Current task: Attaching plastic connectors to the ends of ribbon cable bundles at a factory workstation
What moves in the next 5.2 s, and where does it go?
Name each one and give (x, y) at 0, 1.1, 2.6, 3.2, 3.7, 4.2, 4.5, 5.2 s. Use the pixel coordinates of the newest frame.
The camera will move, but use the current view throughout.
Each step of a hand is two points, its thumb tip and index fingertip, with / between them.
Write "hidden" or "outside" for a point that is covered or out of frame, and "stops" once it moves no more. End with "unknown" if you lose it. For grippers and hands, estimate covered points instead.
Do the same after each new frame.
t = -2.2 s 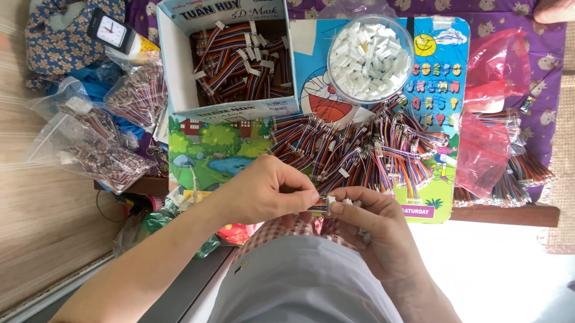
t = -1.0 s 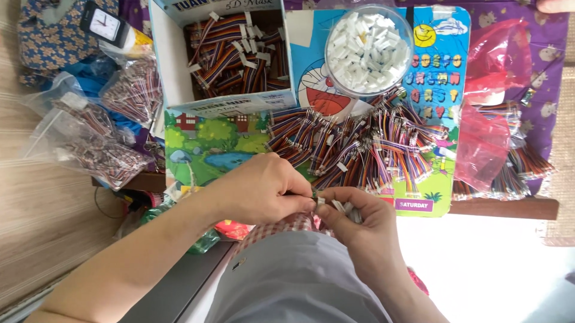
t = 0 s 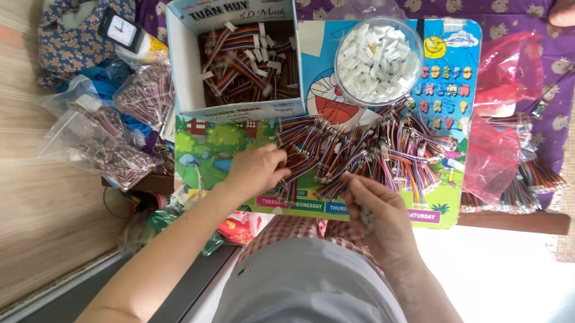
multicolored ribbon cable: (287, 182) (311, 183) (321, 193) (331, 209) (312, 210) (313, 209) (313, 208) (317, 205)
handful of white plastic connectors: (365, 216) hidden (376, 217) (379, 213) (387, 223) (386, 223) (384, 223) (371, 210)
white plastic connector: hidden hidden (361, 194) (348, 202) (349, 205) (348, 203) (346, 204) (341, 207)
left hand: (285, 171)/(282, 167) (323, 189)/(316, 168) (336, 198)/(343, 204) (343, 220)/(348, 222) (337, 214)/(336, 224) (336, 213)/(336, 224) (337, 214)/(332, 224) (334, 219)/(327, 225)
right hand: (357, 185)/(345, 178) (321, 188)/(319, 206) (365, 198)/(345, 170) (354, 214)/(340, 199) (356, 213)/(345, 197) (356, 210)/(346, 196) (354, 212)/(346, 198) (347, 213)/(343, 202)

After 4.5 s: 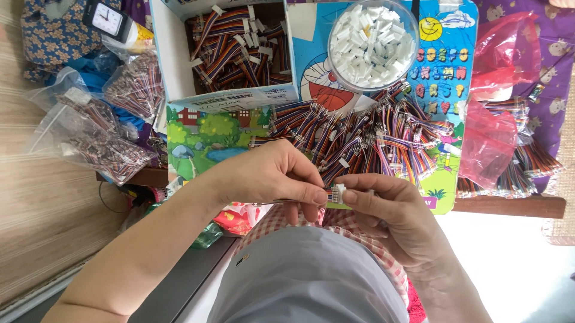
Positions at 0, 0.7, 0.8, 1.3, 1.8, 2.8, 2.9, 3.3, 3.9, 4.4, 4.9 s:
multicolored ribbon cable: (305, 196) (310, 193) (311, 190) (309, 194) (310, 191) (308, 188) (309, 189) (310, 174) (319, 175) (315, 169) (226, 15)
handful of white plastic connectors: (377, 210) (364, 197) (365, 197) (359, 200) (358, 197) (353, 200) (353, 200) (358, 188) (355, 187) (363, 194) (369, 201)
white plastic connector: (340, 192) (334, 195) (334, 191) (328, 197) (328, 192) (324, 191) (324, 191) (336, 179) (334, 178) (328, 170) (253, 13)
left hand: (329, 201)/(324, 212) (327, 206)/(319, 213) (330, 200)/(321, 209) (321, 207)/(317, 216) (315, 195)/(307, 212) (318, 192)/(286, 201) (316, 193)/(287, 203) (328, 176)/(321, 165) (321, 179)/(314, 177) (322, 170)/(314, 170) (286, 161)/(279, 158)
right hand: (347, 199)/(339, 186) (340, 201)/(336, 190) (333, 196)/(335, 185) (333, 201)/(330, 190) (332, 196)/(330, 188) (323, 197)/(324, 189) (323, 197)/(323, 190) (339, 185)/(338, 176) (337, 184)/(338, 176) (330, 182)/(328, 173) (363, 168)/(351, 171)

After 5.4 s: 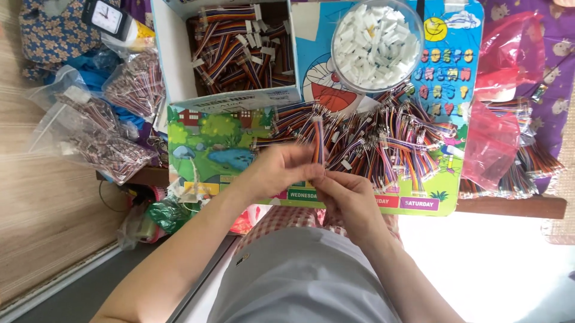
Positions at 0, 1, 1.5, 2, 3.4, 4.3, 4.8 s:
multicolored ribbon cable: (318, 146) (320, 196) (321, 193) (327, 199) (323, 205) (319, 212) (322, 206)
handful of white plastic connectors: (369, 202) (357, 197) (357, 192) (353, 206) hidden (370, 205) (374, 204)
white plastic connector: hidden hidden hidden (344, 186) (338, 203) (343, 209) (344, 203)
left hand: (328, 167)/(329, 165) (340, 186)/(350, 194) (338, 188)/(344, 193) (338, 205)/(343, 210) (335, 220)/(335, 229) (334, 217)/(328, 228) (335, 214)/(328, 223)
right hand: (316, 176)/(308, 181) (362, 180)/(347, 181) (364, 169)/(342, 156) (340, 184)/(332, 181) (340, 209)/(329, 203) (351, 217)/(343, 199) (348, 211)/(343, 199)

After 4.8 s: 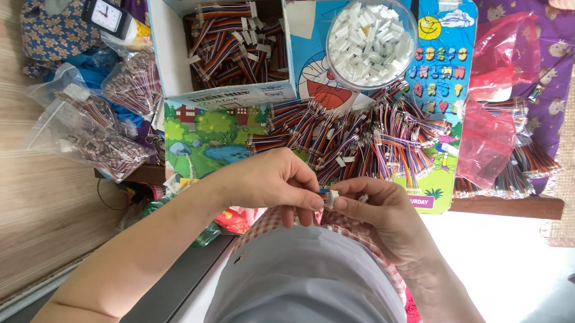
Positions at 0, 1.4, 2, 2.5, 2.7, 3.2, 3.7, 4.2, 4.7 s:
multicolored ribbon cable: (311, 199) (305, 175) hidden hidden hidden hidden hidden hidden hidden
multicolored ribbon cable: hidden hidden (281, 149) (306, 164) (309, 160) (303, 136) (317, 141) (316, 147) (314, 169)
handful of white plastic connectors: (363, 198) (351, 185) (345, 199) hidden hidden hidden hidden hidden hidden
white plastic connector: (333, 197) (324, 176) hidden hidden hidden hidden hidden hidden hidden
left hand: (323, 207)/(316, 215) (314, 183)/(307, 198) (277, 159)/(270, 161) (313, 169)/(313, 157) (305, 154)/(305, 152) (310, 146)/(298, 143) (318, 154)/(329, 158) (329, 154)/(336, 158) (314, 143)/(335, 143)
right hand: (337, 205)/(333, 193) (326, 182)/(324, 176) (336, 171)/(329, 172) (306, 183)/(302, 180) (321, 176)/(316, 168) (323, 177)/(315, 171) (323, 163)/(315, 170) (324, 187)/(317, 194) (320, 204)/(322, 221)

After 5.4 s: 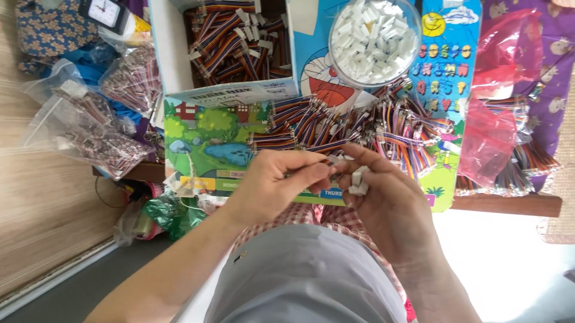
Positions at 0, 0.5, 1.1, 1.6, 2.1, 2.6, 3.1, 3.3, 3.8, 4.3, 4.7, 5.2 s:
multicolored ribbon cable: (313, 167) (325, 197) (318, 199) (316, 201) (315, 197) (314, 185) (311, 190) (316, 191) (311, 183) (307, 175) (229, 32) hidden
multicolored ribbon cable: hidden hidden hidden hidden hidden hidden hidden hidden hidden hidden (282, 161) (293, 163)
handful of white plastic connectors: (358, 181) (358, 186) hidden hidden (371, 202) (366, 195) (370, 190) (369, 189) (361, 191) (353, 185) (381, 186) hidden
white plastic connector: hidden (339, 187) (349, 197) (344, 199) (337, 197) (335, 184) (338, 187) (339, 186) (332, 184) (326, 176) (244, 9) hidden
left hand: (327, 173)/(338, 170) (337, 209)/(340, 212) (337, 209)/(331, 219) (335, 208)/(327, 219) (327, 203)/(317, 218) (338, 201)/(329, 209) (331, 170)/(317, 190) (330, 180)/(315, 200) (323, 187)/(307, 203) (318, 180)/(297, 196) (284, 143)/(285, 143) (313, 154)/(306, 153)
right hand: (365, 175)/(345, 151) (349, 194)/(348, 181) (355, 207)/(348, 197) (351, 209)/(344, 194) (340, 205)/(340, 191) (337, 194)/(337, 183) (341, 194)/(341, 183) (341, 192)/(341, 181) (330, 190)/(333, 179) (328, 181)/(325, 176) (381, 158)/(366, 159) (287, 179)/(291, 169)

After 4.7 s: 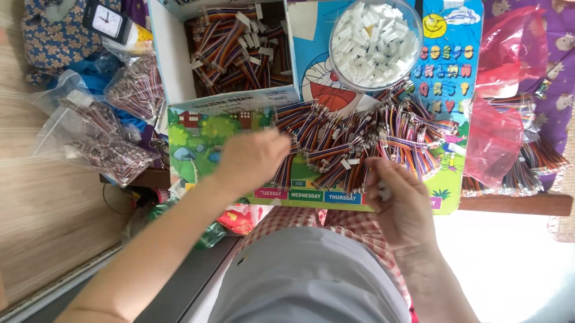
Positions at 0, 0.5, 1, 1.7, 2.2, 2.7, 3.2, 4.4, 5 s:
multicolored ribbon cable: (284, 168) (295, 170) (319, 148) (322, 210) (324, 208) (319, 189) (323, 205) (316, 212) (317, 213)
handful of white plastic connectors: (384, 191) hidden hidden hidden (354, 208) (362, 191) (363, 200) (373, 208) (370, 212)
white plastic connector: hidden hidden hidden hidden hidden hidden (342, 199) (344, 209) (340, 213)
left hand: (286, 150)/(286, 149) (315, 160)/(308, 159) (335, 173)/(343, 167) (348, 203)/(339, 219) (344, 203)/(337, 224) (332, 188)/(339, 191) (335, 214)/(334, 223) (334, 217)/(325, 229) (332, 221)/(323, 230)
right hand: (383, 163)/(368, 164) (289, 187)/(294, 175) (322, 188)/(322, 207) (340, 176)/(326, 179) (343, 183)/(337, 184) (361, 189)/(345, 161) (346, 207)/(338, 193) (352, 218)/(343, 200) (350, 219)/(341, 204)

